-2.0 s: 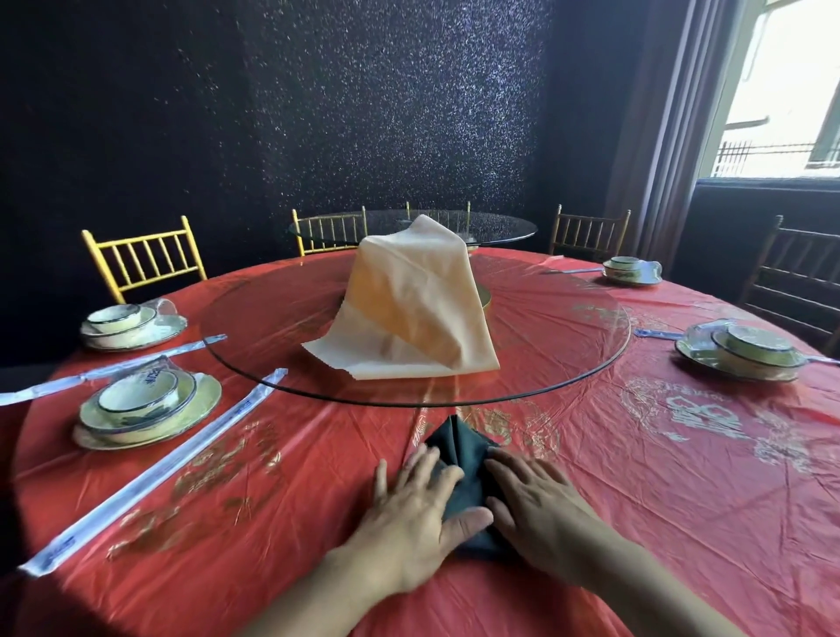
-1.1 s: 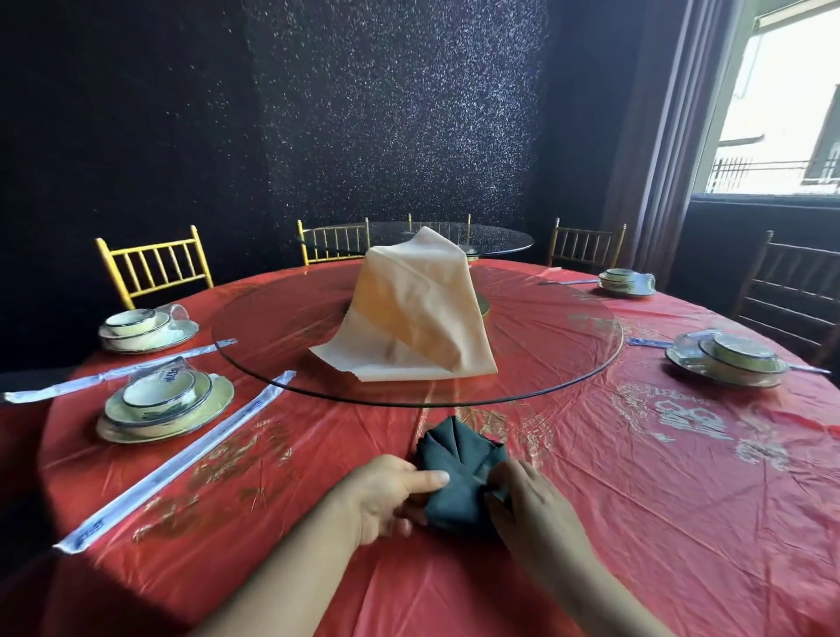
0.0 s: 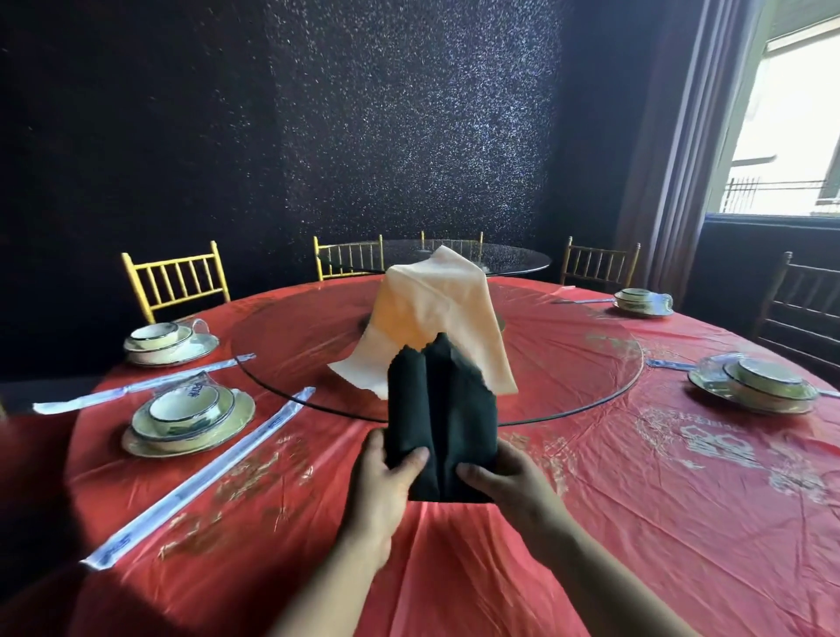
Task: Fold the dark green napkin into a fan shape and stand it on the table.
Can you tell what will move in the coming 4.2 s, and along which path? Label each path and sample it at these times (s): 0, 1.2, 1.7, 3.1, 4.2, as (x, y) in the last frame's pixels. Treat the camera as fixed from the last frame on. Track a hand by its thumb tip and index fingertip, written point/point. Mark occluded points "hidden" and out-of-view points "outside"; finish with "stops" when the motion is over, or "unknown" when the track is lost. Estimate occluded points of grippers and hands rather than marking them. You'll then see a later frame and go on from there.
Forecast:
dark green napkin: (441, 420) (285, 425) (289, 430) (279, 437) (264, 436)
left hand: (431, 448)/(419, 431) (248, 426)/(243, 424) (234, 438)/(231, 437) (220, 400)/(219, 401) (198, 380)/(197, 368)
right hand: (449, 470)/(452, 444) (330, 432)/(317, 451) (346, 458)/(328, 456) (347, 443)/(344, 456) (305, 437)/(328, 428)

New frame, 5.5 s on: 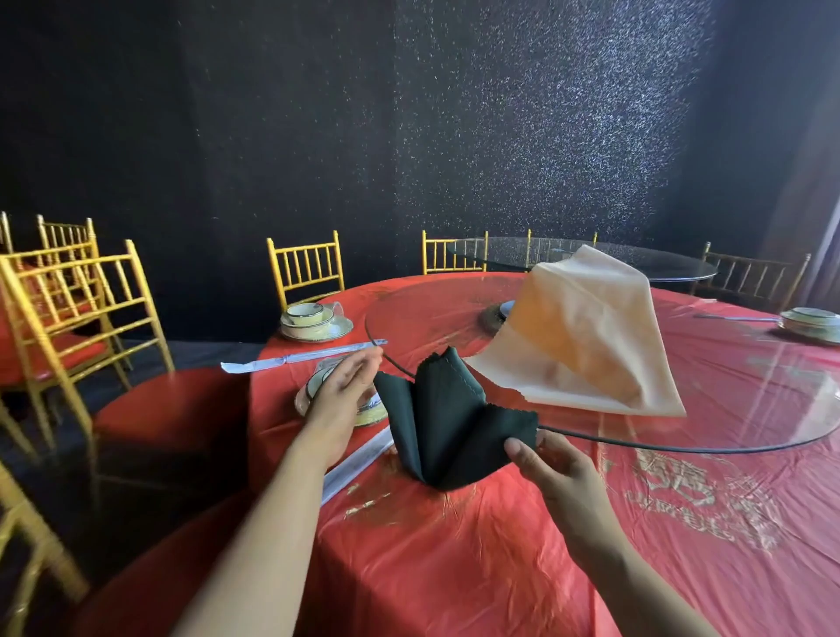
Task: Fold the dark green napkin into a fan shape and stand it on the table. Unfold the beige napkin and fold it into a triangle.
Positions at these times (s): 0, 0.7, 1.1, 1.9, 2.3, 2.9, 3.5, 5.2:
beige napkin: (584, 336) (584, 336) (584, 336) (584, 336) (584, 336) (584, 336) (712, 490) (744, 504)
left hand: (377, 363)/(388, 354) (375, 412)/(401, 392) (375, 400)/(381, 392) (336, 346)/(338, 335) (669, 497)/(688, 466) (644, 477)/(609, 455) (673, 460)/(647, 451) (649, 459)/(612, 407)
right hand: (503, 437)/(500, 442) (501, 444)/(493, 439) (508, 441)/(497, 451) (553, 445)/(532, 427) (652, 451)/(643, 455) (656, 400)/(648, 393) outside/(769, 516) outside

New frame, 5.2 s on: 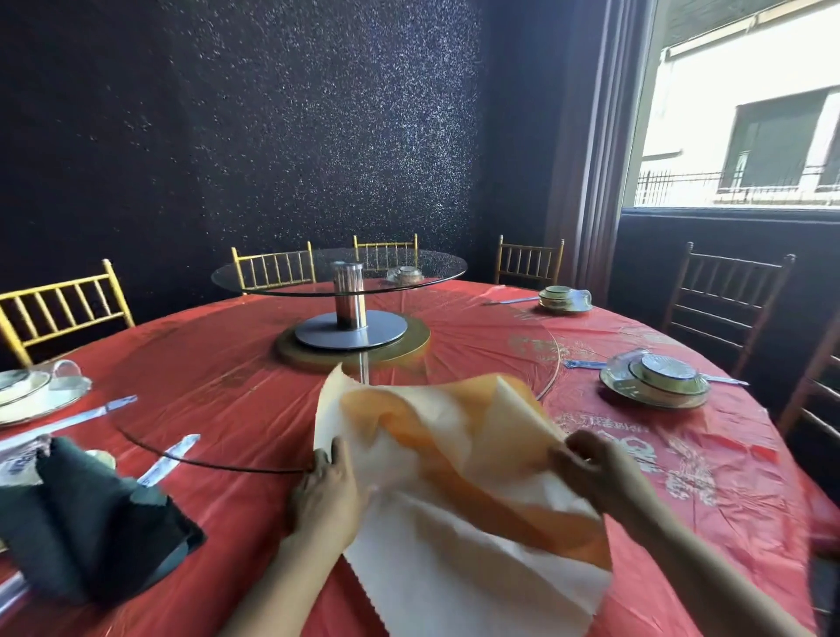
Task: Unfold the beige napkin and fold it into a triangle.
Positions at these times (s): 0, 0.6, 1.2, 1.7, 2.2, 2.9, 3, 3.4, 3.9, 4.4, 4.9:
beige napkin: (459, 493) (458, 494) (417, 451) (404, 469) (439, 475) (451, 465) (446, 462) (448, 467) (452, 475) (456, 485) (458, 523)
left hand: (376, 477)/(344, 431) (346, 465)/(300, 432) (316, 482)/(311, 452) (434, 546)/(429, 474) (439, 542)/(431, 472) (426, 516)/(416, 506) (427, 518)/(418, 505) unknown
right hand: (553, 453)/(565, 470) (549, 477)/(566, 472) (473, 360)/(494, 332) (514, 457)/(528, 459) (591, 431)/(606, 405) (628, 416)/(641, 422) (578, 397)/(575, 394) unknown

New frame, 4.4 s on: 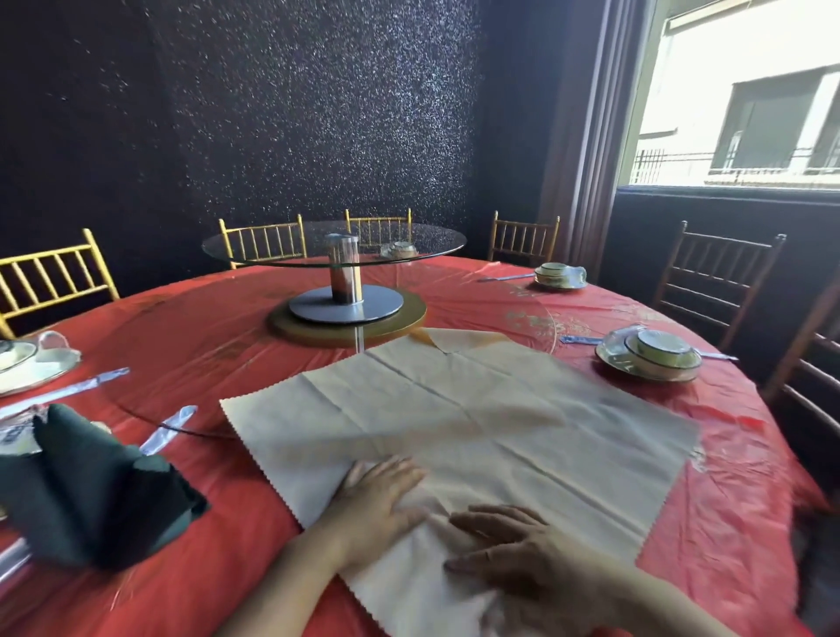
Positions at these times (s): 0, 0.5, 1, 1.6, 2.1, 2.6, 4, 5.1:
beige napkin: (459, 453) (465, 489) (464, 479) (467, 457) (461, 453) (463, 446) (570, 363) (464, 480)
left hand: (435, 523)/(430, 458) (445, 477)/(450, 502) (412, 422)/(416, 433) (443, 394)/(445, 385) (442, 364)/(447, 371) (460, 356)/(462, 351) (486, 363)/(460, 387) unknown
right hand: (477, 602)/(442, 562) (528, 494)/(529, 516) (498, 487)/(472, 421) (479, 416)/(486, 416) (467, 393)/(471, 393) (472, 360)/(480, 359) (646, 182)/(646, 180) (466, 349)/(467, 349)

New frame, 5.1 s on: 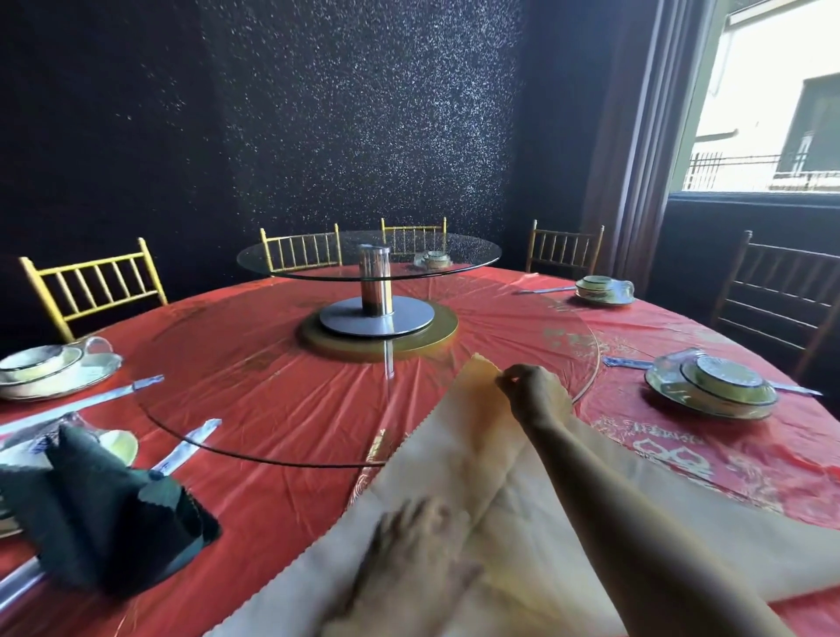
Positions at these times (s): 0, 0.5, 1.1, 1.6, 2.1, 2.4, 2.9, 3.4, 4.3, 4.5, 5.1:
beige napkin: (492, 519) (492, 519) (491, 519) (485, 507) (488, 505) (483, 512) (485, 502) (487, 511) (459, 554) (461, 559) (478, 542)

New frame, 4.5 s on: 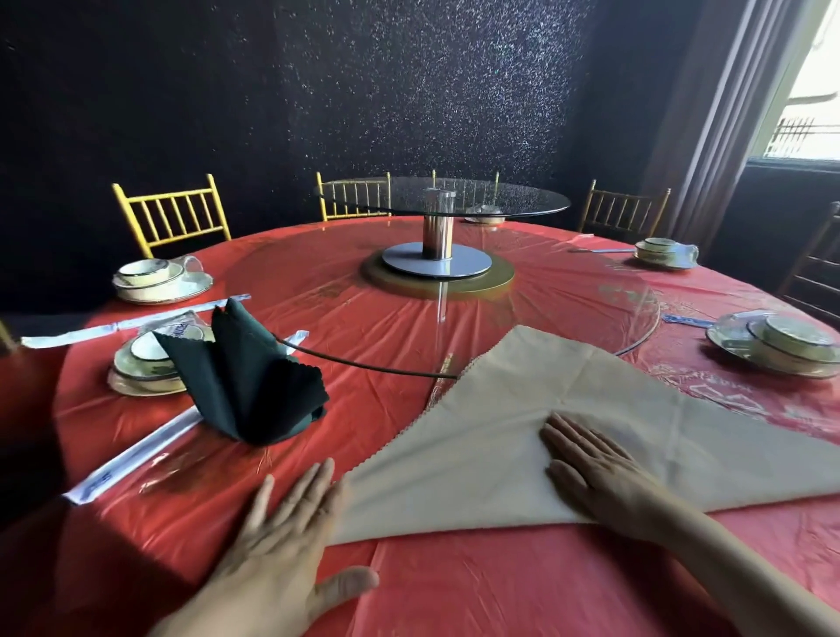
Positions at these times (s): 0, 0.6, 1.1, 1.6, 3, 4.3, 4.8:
beige napkin: (538, 447) (551, 438) (546, 435) (546, 429) (548, 428) (541, 437) (540, 443)
left hand: (369, 551)/(339, 475) (560, 454)/(555, 412) (555, 480)/(543, 431) (571, 487)/(546, 428) (572, 482)/(548, 418) (532, 500)/(516, 421) unknown
right hand: (579, 471)/(543, 407) (583, 469)/(542, 410) (656, 449)/(629, 399) (583, 441)/(571, 405) (766, 438)/(781, 410) (579, 455)/(551, 400) unknown

